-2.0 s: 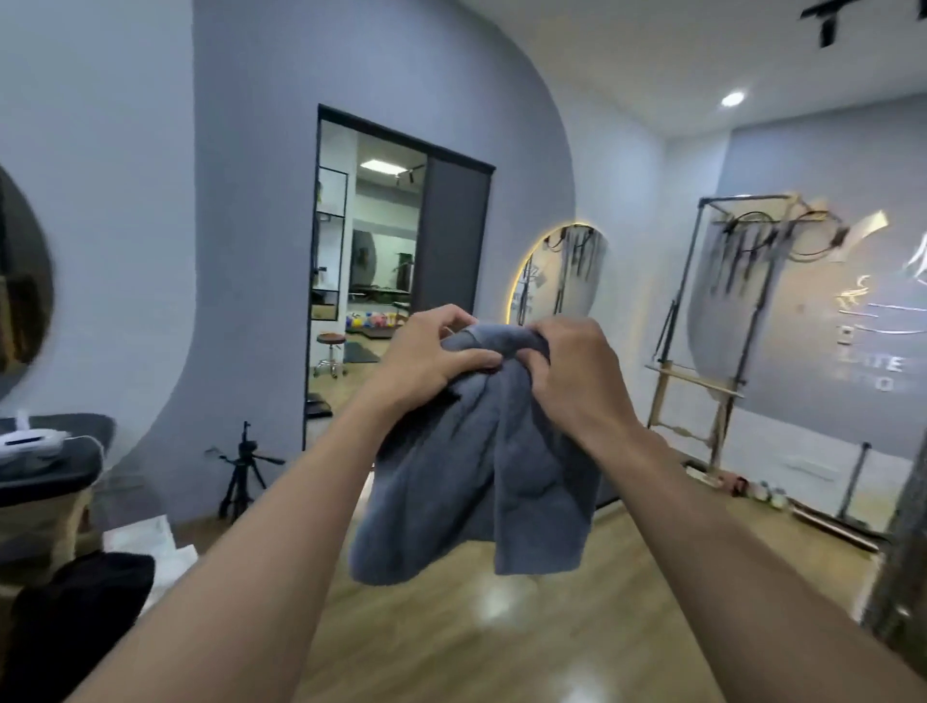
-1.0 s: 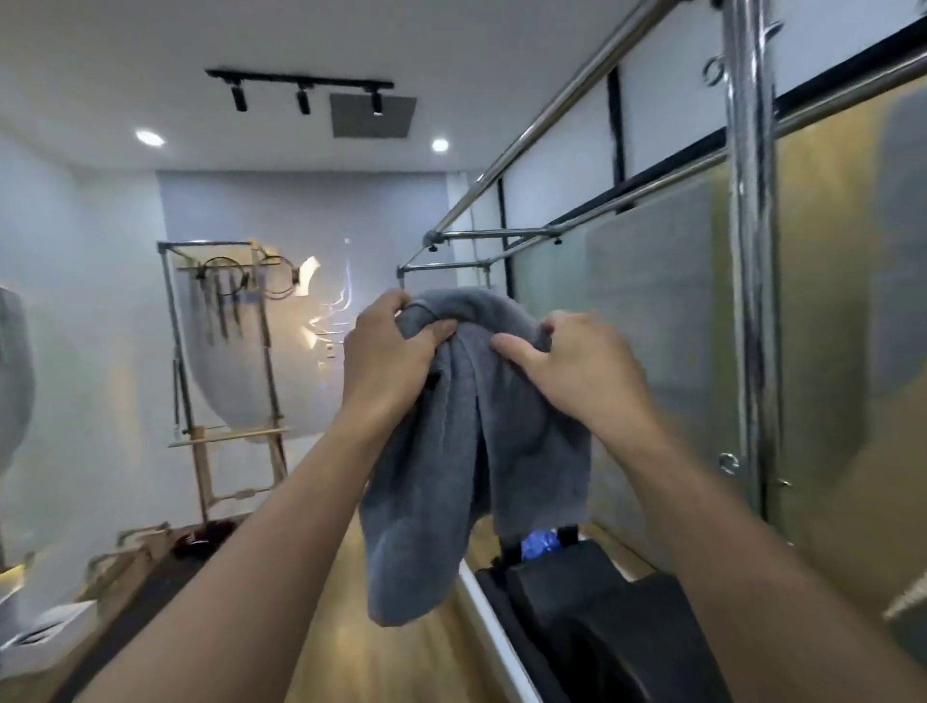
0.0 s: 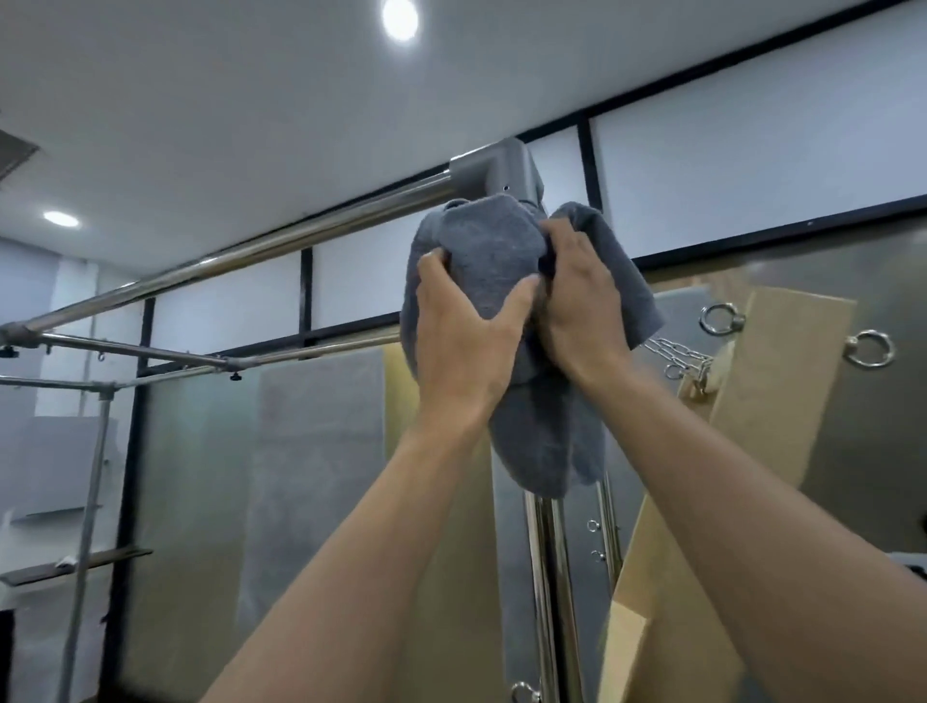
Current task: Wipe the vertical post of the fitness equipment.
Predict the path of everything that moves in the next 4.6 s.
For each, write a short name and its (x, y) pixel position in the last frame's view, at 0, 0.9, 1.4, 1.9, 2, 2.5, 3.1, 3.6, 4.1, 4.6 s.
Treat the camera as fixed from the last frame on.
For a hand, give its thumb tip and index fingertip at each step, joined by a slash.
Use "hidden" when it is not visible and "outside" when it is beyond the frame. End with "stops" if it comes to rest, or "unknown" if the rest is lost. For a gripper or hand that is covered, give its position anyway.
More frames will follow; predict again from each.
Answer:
gray towel: (521, 336) (524, 343) (524, 335) (522, 349) (520, 379) (527, 393) (532, 400) (537, 449) (539, 544) (543, 554)
left hand: (532, 277)/(469, 251) (469, 236)/(449, 242) (507, 293)/(478, 248) (523, 287)/(489, 245) (500, 303)/(484, 291) (503, 341)/(487, 306) (506, 359)/(487, 321) (518, 416)/(493, 365) (528, 512)/(506, 453) (524, 518)/(506, 470)
right hand: (537, 267)/(529, 233) (506, 276)/(529, 234) (508, 253)/(532, 216) (543, 276)/(542, 242) (515, 298)/(514, 267) (517, 319)/(512, 289) (525, 333)/(518, 306) (559, 401)/(561, 377) (564, 498)/(569, 473) (558, 497)/(560, 478)

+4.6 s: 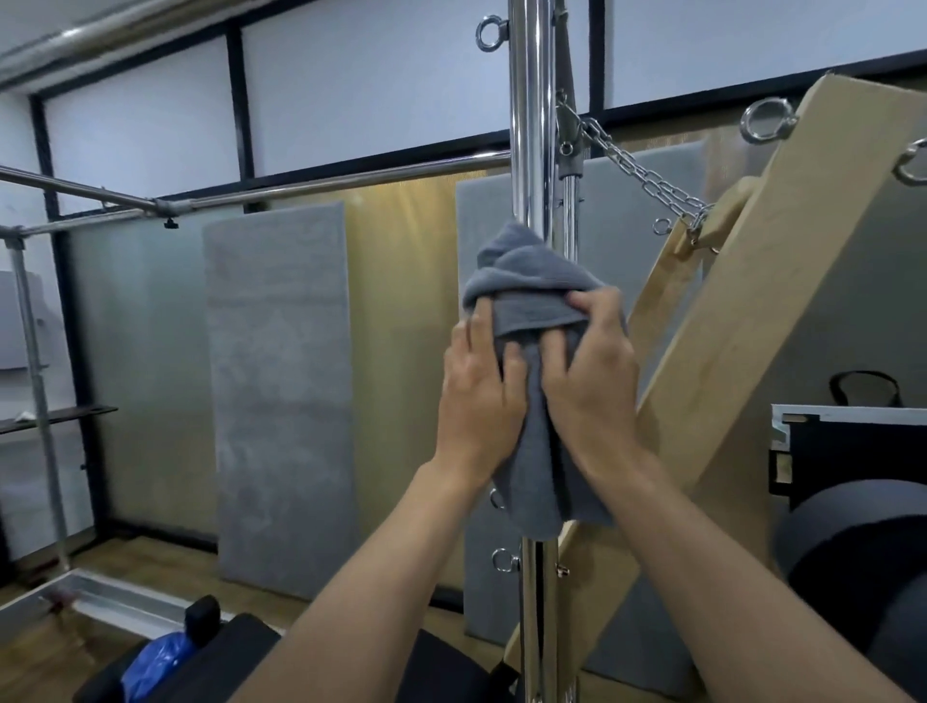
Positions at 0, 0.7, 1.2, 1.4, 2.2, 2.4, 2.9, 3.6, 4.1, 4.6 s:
gray towel: (533, 377) (532, 386) (548, 434) (518, 526) (527, 607) (527, 567) (534, 645) (526, 666) outside outside
left hand: (517, 342)/(497, 298) (512, 352)/(487, 305) (541, 420)/(518, 342) (498, 478)/(499, 439) (498, 579)/(476, 486) (487, 532)/(471, 452) (500, 628)/(492, 542) (498, 662)/(491, 570) (483, 677)/(482, 588) (502, 686)/(491, 580)
right hand: (555, 320)/(559, 300) (547, 309)/(555, 286) (577, 374)/(570, 337) (514, 453)/(505, 429) (536, 565)/(533, 528) (528, 490)/(523, 453) (517, 596)/(529, 544) (535, 635)/(532, 586) (485, 639)/(488, 603) (531, 663)/(536, 623)

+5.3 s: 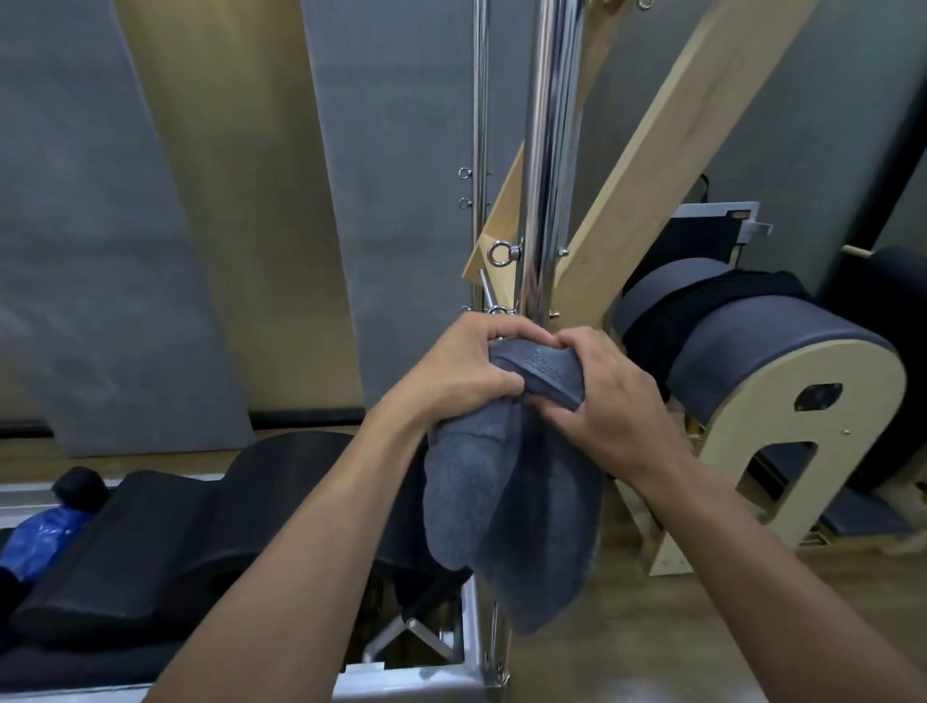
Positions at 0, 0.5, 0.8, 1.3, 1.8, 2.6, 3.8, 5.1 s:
gray towel: (519, 471) (533, 445) (522, 413) (521, 445) (517, 452) (521, 474) (521, 508) (515, 546)
left hand: (512, 388)/(556, 351) (518, 404)/(491, 382) (494, 434)/(489, 356) (523, 435)/(484, 375) (510, 438)/(470, 401) (521, 461)/(497, 424) (518, 505)/(496, 489) (512, 545)/(478, 503)
right hand: (527, 397)/(547, 344) (537, 382)/(553, 355) (531, 369)/(555, 336) (539, 406)/(552, 384) (516, 434)/(513, 402) (550, 444)/(554, 423) (528, 499)/(546, 473) (538, 550)/(535, 516)

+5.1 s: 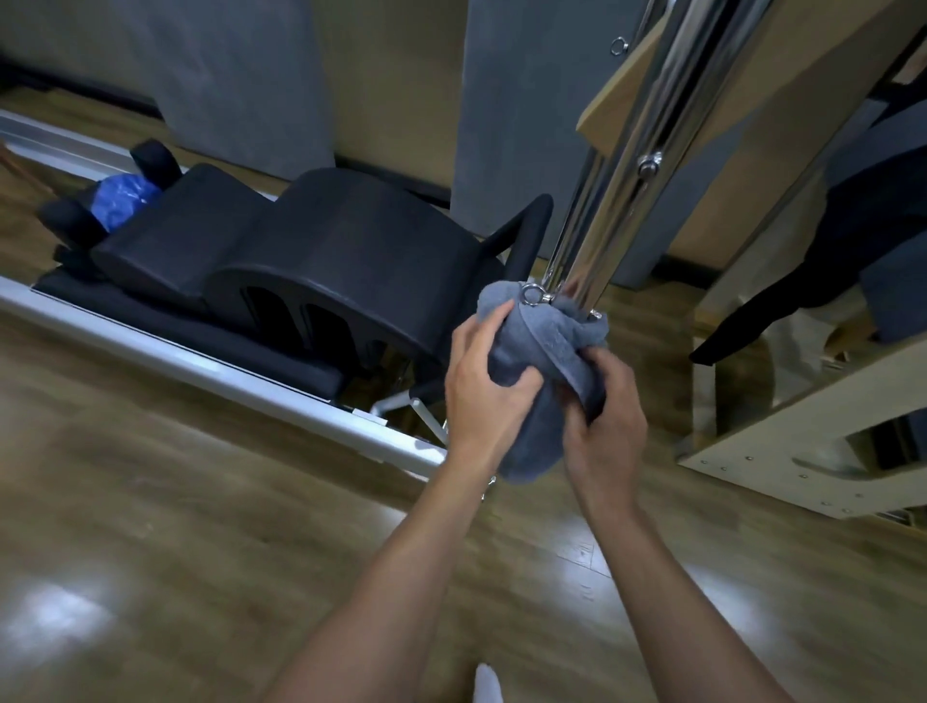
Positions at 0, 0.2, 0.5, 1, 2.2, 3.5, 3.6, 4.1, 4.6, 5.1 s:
gray towel: (539, 374) (528, 400) (531, 401) (491, 473) (485, 510) (497, 513) (491, 505) (487, 515) (493, 522) (491, 523)
left hand: (534, 371)/(511, 300) (529, 404)/(508, 346) (525, 406)/(506, 353) (490, 468)/(483, 433) (491, 505)/(466, 482) (492, 505)/(487, 496) (494, 502)/(485, 488) (487, 506)/(468, 491) (488, 504)/(467, 484) (484, 507)/(456, 495)
right hand: (569, 392)/(585, 350) (552, 413)/(560, 382) (521, 429)/(554, 386) (493, 478)/(508, 456) (490, 498)/(499, 483) (513, 485)/(516, 478) (505, 483)/(505, 467) (498, 488)/(499, 481) (505, 491)/(507, 481) (505, 497)/(505, 489)

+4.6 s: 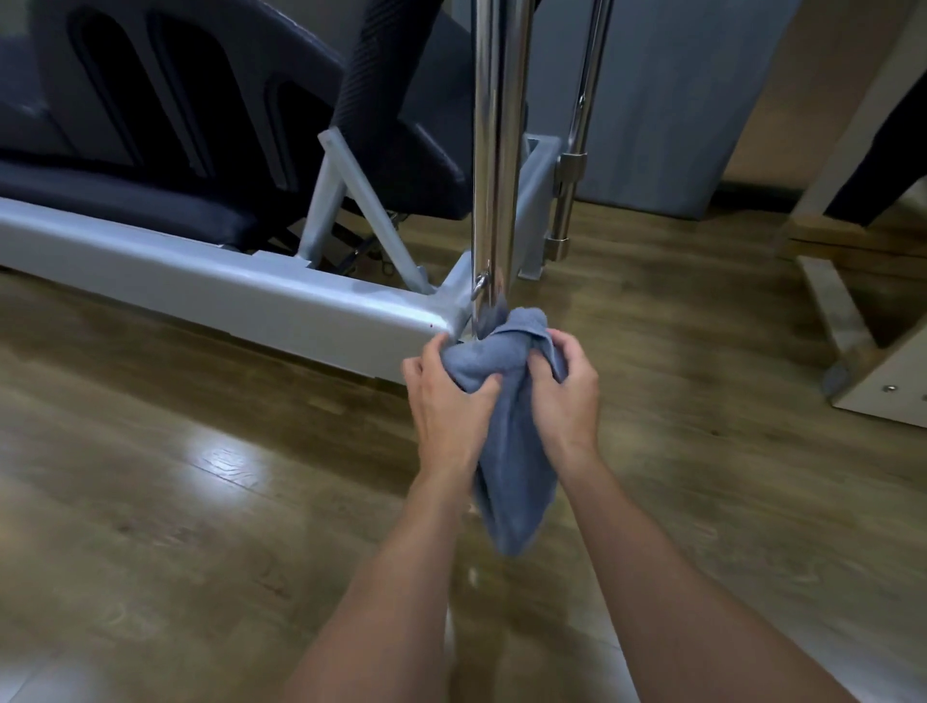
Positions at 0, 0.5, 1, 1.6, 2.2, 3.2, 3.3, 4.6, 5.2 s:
gray towel: (510, 417) (508, 436) (494, 380) (516, 394) (498, 404) (504, 445) (506, 463) hidden hidden
left hand: (496, 369)/(449, 331) (492, 396)/(437, 382) (489, 393)/(440, 351) (531, 393)/(486, 384) (485, 411)/(465, 389) (508, 448)/(478, 449) (505, 458)/(477, 454) unknown
right hand: (532, 349)/(533, 331) (534, 378)/(533, 360) (515, 361)/(523, 343) (520, 353)/(521, 355) (519, 376)/(511, 364) (515, 412)/(506, 408) (515, 435)/(503, 435) unknown

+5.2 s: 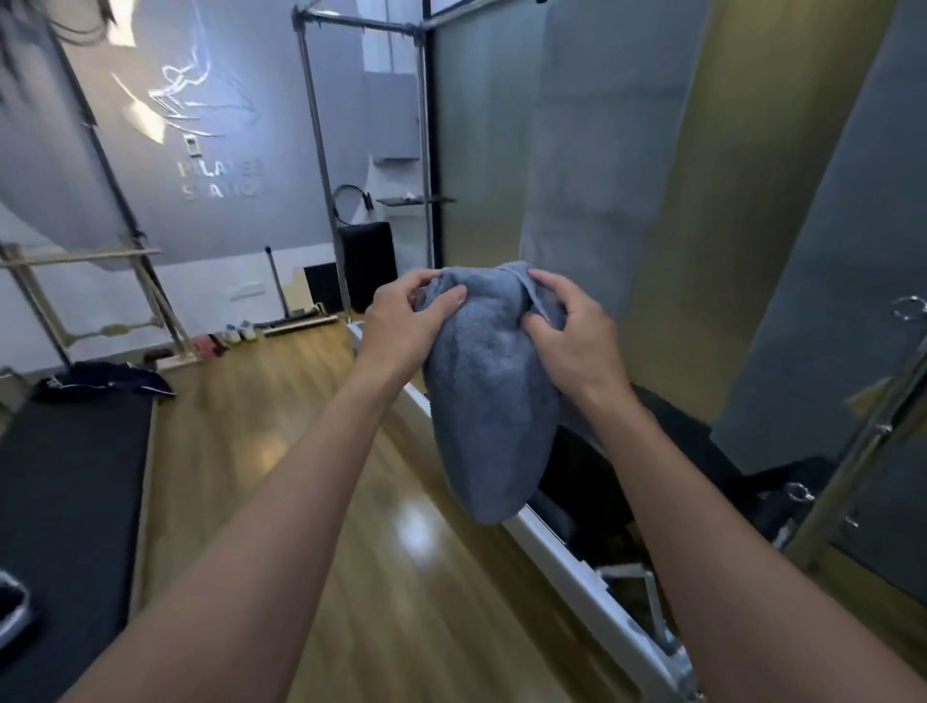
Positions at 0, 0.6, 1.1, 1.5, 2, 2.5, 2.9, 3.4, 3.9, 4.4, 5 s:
gray towel: (490, 388) (339, 209) (281, 165) (282, 154) (273, 142) (293, 123) (304, 101) (307, 77) (309, 73) (310, 79) (306, 83)
left hand: (468, 287)/(458, 277) (305, 129)/(307, 115) (271, 131)/(254, 95) (275, 130)/(261, 102) (266, 118)/(256, 97) (286, 103)/(278, 87) (298, 80)/(292, 67) (288, 52)/(288, 45) (297, 54)/(291, 41) (300, 62)/(292, 48) (303, 64)/(298, 48)
right hand: (524, 313)/(525, 270) (341, 157)/(353, 115) (289, 136)/(291, 97) (290, 133)/(288, 104) (276, 124)/(276, 98) (298, 106)/(296, 87) (308, 83)/(307, 67) (294, 54)/(296, 40) (299, 48)/(297, 39) (303, 56)/(300, 48) (304, 62)/(303, 52)

